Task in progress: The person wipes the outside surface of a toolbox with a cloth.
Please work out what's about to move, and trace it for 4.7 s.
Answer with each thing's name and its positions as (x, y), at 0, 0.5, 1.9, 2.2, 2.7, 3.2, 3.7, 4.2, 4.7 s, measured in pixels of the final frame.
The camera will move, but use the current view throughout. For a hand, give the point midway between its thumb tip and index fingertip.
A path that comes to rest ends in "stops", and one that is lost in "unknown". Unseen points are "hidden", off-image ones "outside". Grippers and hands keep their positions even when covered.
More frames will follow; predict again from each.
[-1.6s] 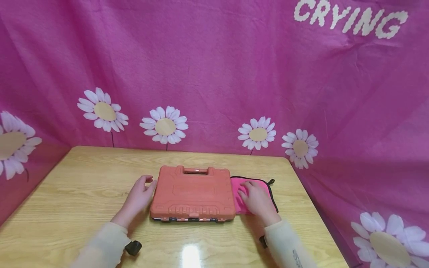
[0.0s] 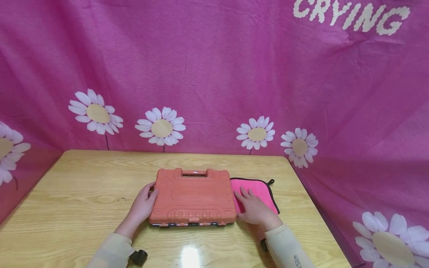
pink cloth with black trim: (254, 197) (254, 197) (254, 197) (254, 197) (255, 196) (252, 191) (244, 188) (229, 184) (208, 180)

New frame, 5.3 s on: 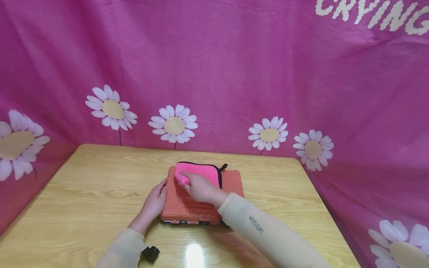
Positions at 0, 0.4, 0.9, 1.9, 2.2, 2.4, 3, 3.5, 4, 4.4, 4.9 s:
pink cloth with black trim: (199, 179) (197, 178) (196, 180) (198, 204) (198, 210) (198, 211) (198, 198) (200, 187) (202, 179) stops
right hand: (184, 176) (181, 175) (183, 181) (183, 209) (182, 216) (184, 217) (186, 201) (188, 187) (189, 177) (190, 176) (192, 179)

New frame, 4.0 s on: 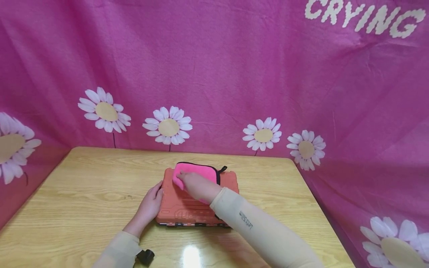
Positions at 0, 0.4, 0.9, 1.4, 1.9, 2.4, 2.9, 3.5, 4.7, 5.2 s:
pink cloth with black trim: (197, 180) (197, 180) (198, 182) (202, 193) (206, 203) (209, 208) (209, 201) (214, 187) (219, 187) (220, 201)
right hand: (184, 178) (185, 177) (187, 180) (191, 197) (196, 208) (199, 215) (197, 204) (204, 186) (207, 186) (210, 204)

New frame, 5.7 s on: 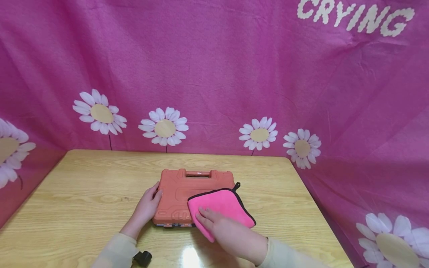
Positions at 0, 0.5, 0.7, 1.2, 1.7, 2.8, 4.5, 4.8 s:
pink cloth with black trim: (220, 212) (225, 214) (225, 208) (227, 190) (228, 181) (230, 183) hidden (239, 215)
right hand: (209, 219) (215, 215) (215, 207) (216, 189) (218, 181) (220, 179) unknown

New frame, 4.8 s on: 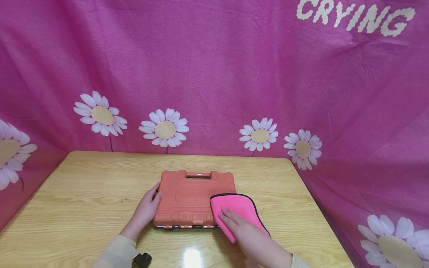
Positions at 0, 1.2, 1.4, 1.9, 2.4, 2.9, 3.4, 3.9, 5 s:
pink cloth with black trim: (239, 217) (232, 206) (232, 206) (237, 207) (244, 184) (226, 161) (206, 159) (193, 167) (191, 170)
right hand: (231, 229) (223, 205) (223, 204) (230, 193) (240, 164) (226, 145) (202, 145) (185, 167) (181, 169)

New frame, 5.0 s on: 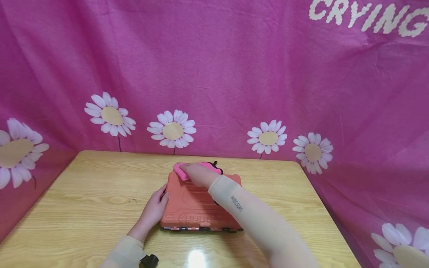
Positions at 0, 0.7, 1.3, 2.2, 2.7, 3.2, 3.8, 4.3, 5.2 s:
pink cloth with black trim: (198, 171) (207, 170) (216, 171) (229, 173) (237, 174) (246, 178) (249, 186) (251, 189) (261, 208)
right hand: (188, 171) (200, 169) (210, 171) (222, 169) (231, 170) (239, 172) (246, 178) (245, 183) (252, 203)

